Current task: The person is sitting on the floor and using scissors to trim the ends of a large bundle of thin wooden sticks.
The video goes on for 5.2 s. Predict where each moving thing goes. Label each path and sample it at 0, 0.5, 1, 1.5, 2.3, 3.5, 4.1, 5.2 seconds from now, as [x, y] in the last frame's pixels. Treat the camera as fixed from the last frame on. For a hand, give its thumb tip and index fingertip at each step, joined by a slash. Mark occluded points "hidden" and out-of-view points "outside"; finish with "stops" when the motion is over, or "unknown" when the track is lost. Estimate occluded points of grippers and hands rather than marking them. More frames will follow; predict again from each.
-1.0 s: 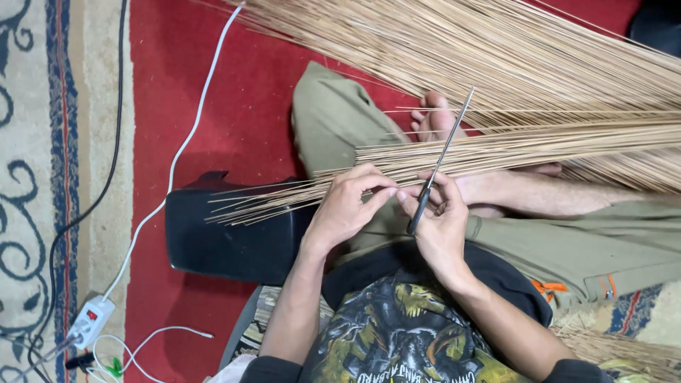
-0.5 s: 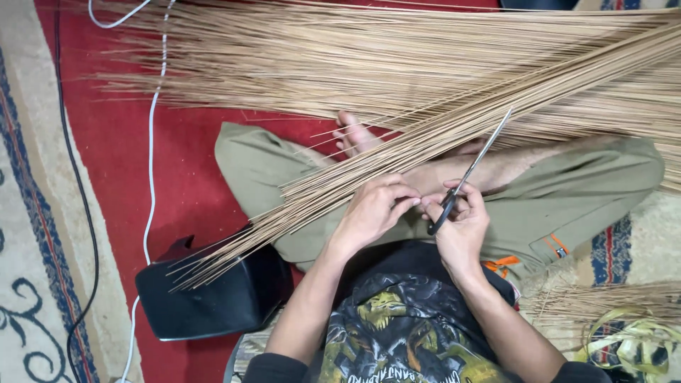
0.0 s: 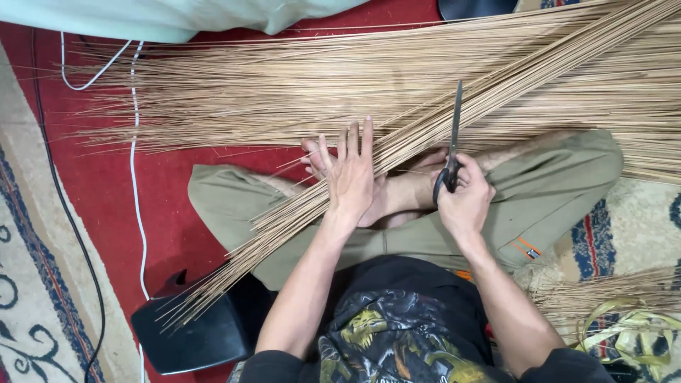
black-handled scissors: [452, 152] [426, 147] [417, 169] [365, 190] [269, 261] [235, 308] [226, 295] [228, 294]
narrow bundle of thin wooden sticks: [426, 128] [428, 127] [399, 142] [355, 162] [327, 175] [305, 183] [317, 180] [313, 183]
left hand: [380, 182]/[367, 117] [371, 175]/[362, 150] [341, 202]/[321, 161] [257, 251]/[211, 218] [195, 266]/[198, 257] [175, 269]/[179, 266] [189, 264]/[197, 261] [184, 268]/[192, 265]
right hand: [439, 178]/[451, 159] [420, 170]/[430, 153] [396, 192]/[416, 171] [343, 211]/[357, 188] [269, 292]/[269, 266] [234, 327]/[237, 322] [217, 309]/[230, 304] [220, 309]/[231, 304]

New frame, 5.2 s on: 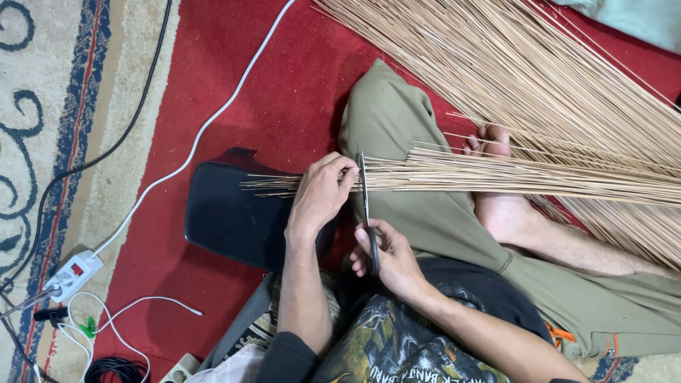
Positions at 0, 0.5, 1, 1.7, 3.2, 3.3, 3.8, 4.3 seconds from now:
black-handled scissors: [368, 221] [368, 223] [367, 224] [441, 191] [593, 231] [585, 228] [592, 234] [523, 214]
narrow bundle of thin wooden sticks: [488, 176] [489, 176] [489, 176] [509, 180] [463, 170] stops
left hand: [353, 172]/[357, 174] [351, 173]/[356, 172] [351, 168]/[354, 168] [401, 198]/[407, 197] [551, 245]/[557, 235] [549, 245]/[556, 235] [530, 242]/[539, 232] [420, 192]/[423, 179]
right hand: [360, 230]/[357, 231] [357, 235]/[358, 235] [353, 241]/[359, 234] [413, 211]/[431, 191] [575, 250]/[597, 237] [569, 249]/[591, 233] [569, 248]/[592, 239] [499, 231]/[517, 212]

